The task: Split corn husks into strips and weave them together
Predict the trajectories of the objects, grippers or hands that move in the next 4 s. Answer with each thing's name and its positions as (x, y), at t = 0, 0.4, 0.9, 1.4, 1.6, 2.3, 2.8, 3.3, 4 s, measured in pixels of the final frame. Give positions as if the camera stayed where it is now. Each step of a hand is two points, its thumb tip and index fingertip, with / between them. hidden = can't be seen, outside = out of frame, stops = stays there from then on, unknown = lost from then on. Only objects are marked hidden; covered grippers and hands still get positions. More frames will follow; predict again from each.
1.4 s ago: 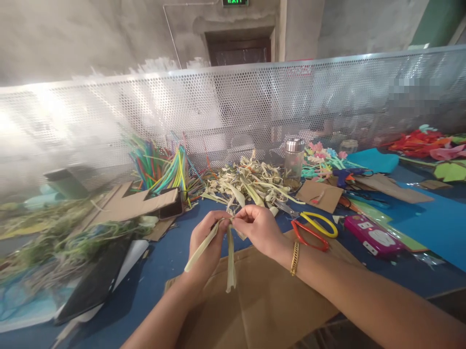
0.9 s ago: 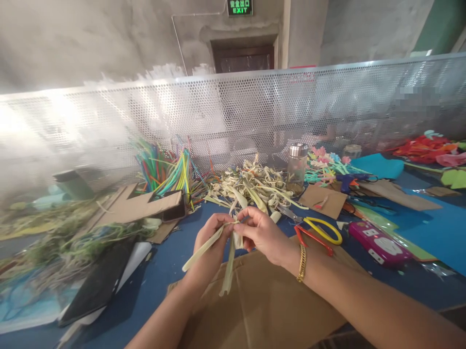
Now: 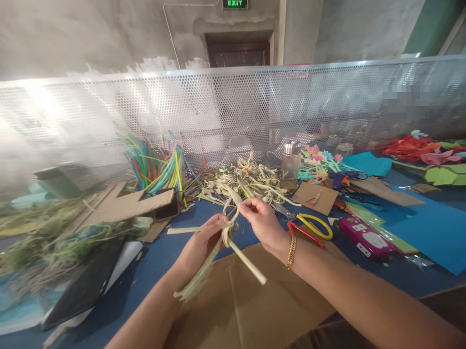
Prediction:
knotted corn husk strips: (227, 231) (231, 247) (235, 233) (216, 219) (213, 218) (222, 216) (209, 208) (207, 212) (220, 219)
left hand: (226, 219)/(229, 228) (240, 236)/(240, 246) (236, 229)/(240, 232) (224, 220)/(219, 226) (219, 216)/(215, 225) (230, 225)/(228, 231) (215, 213)/(212, 211) (212, 213)/(211, 213) (228, 221)/(226, 220)
right hand: (238, 206)/(242, 212) (242, 202)/(246, 208) (254, 187)/(257, 197) (233, 211)/(229, 223) (241, 201)/(239, 217) (223, 218)/(222, 212) (215, 233)/(228, 237) (212, 244)/(219, 266) (227, 217)/(234, 221)

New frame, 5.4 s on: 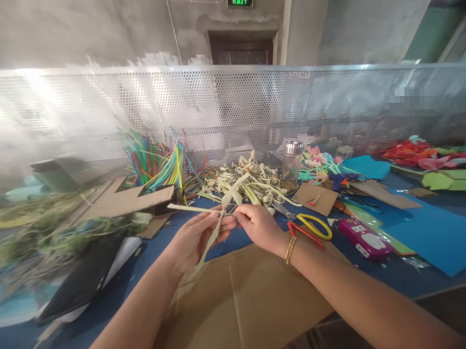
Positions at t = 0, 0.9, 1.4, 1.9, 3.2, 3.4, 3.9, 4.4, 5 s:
knotted corn husk strips: (222, 211) (229, 208) (228, 210) (226, 211) (226, 209) (223, 212) (229, 212) (230, 218) (231, 220)
left hand: (225, 215)/(229, 214) (217, 214)/(227, 211) (230, 218)/(229, 210) (227, 214)/(226, 214) (229, 214)/(227, 216) (227, 213)/(226, 220) (229, 214)/(229, 220) (230, 214)/(230, 227) (231, 214)/(234, 227)
right hand: (237, 213)/(241, 227) (238, 212)/(237, 222) (234, 219)/(235, 228) (238, 213)/(239, 210) (230, 224)/(240, 227) (230, 227)/(233, 234) (242, 200)/(245, 218) (233, 214)/(234, 216) (240, 203)/(242, 217)

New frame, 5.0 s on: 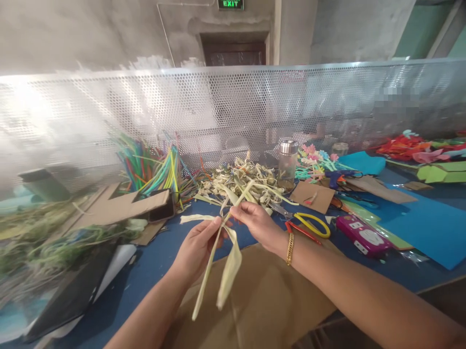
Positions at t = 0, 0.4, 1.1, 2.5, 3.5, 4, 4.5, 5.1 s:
knotted corn husk strips: (222, 224) (223, 224) (222, 223) (223, 216) (221, 217) (218, 217) (222, 217) (217, 215)
left hand: (222, 218)/(226, 232) (228, 222)/(224, 231) (226, 221)/(221, 236) (224, 220)/(226, 225) (225, 222)/(225, 226) (224, 220)/(225, 227) (224, 220)/(225, 216) (219, 216)/(221, 218)
right hand: (231, 206)/(235, 220) (228, 227)/(234, 231) (229, 227)/(236, 235) (230, 220)/(223, 222) (229, 224)/(225, 226) (228, 222)/(229, 224) (231, 222)/(233, 229) (231, 212)/(232, 217)

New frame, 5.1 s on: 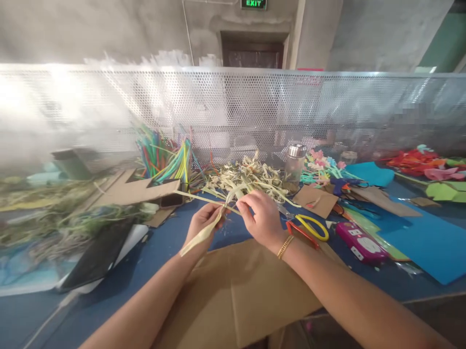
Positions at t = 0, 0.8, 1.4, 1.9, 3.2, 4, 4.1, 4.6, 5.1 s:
knotted corn husk strips: (224, 207) (227, 209) (195, 196) (210, 191) (200, 173) (235, 197) (236, 200) (233, 204) (238, 201)
left hand: (226, 208)/(227, 210) (229, 210)/(226, 220) (200, 197)/(200, 199) (217, 193)/(210, 194) (202, 177)/(201, 174) (241, 200)/(239, 203) (239, 200)/(240, 203) (240, 205)/(232, 214) (245, 207)/(237, 203)
right hand: (237, 205)/(238, 210) (231, 217)/(230, 224) (230, 223)/(221, 221) (241, 207)/(236, 209) (248, 199)/(242, 198) (246, 201)/(244, 201) (246, 201)/(244, 204) (243, 203)/(243, 209) (246, 204)/(245, 210)

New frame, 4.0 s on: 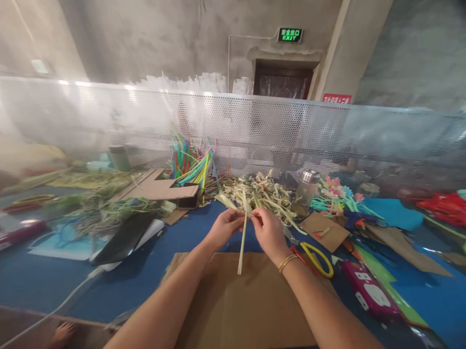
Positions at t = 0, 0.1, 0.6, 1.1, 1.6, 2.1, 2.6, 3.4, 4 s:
left hand: (250, 218)/(248, 219) (249, 217)/(249, 220) (249, 222)/(240, 229) (253, 225)/(246, 219) (250, 217)/(245, 220) (245, 214)/(240, 217) (246, 214)/(243, 216) (245, 212)/(243, 216) (248, 214)/(248, 219)

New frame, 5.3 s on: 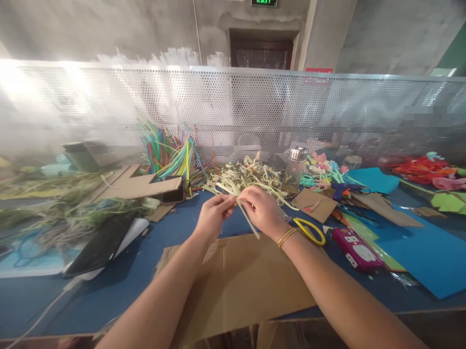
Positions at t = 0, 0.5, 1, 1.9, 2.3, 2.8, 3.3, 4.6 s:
knotted corn husk strips: (237, 198) (239, 198) (238, 201) (241, 195) (237, 197) (228, 194) (226, 195) (239, 196)
left hand: (237, 199)/(234, 203) (239, 202)/(237, 202) (237, 205)/(236, 200) (240, 198)/(234, 197) (239, 199)/(234, 202) (230, 194)/(224, 200) (226, 195)/(220, 200) (238, 204)/(234, 206)

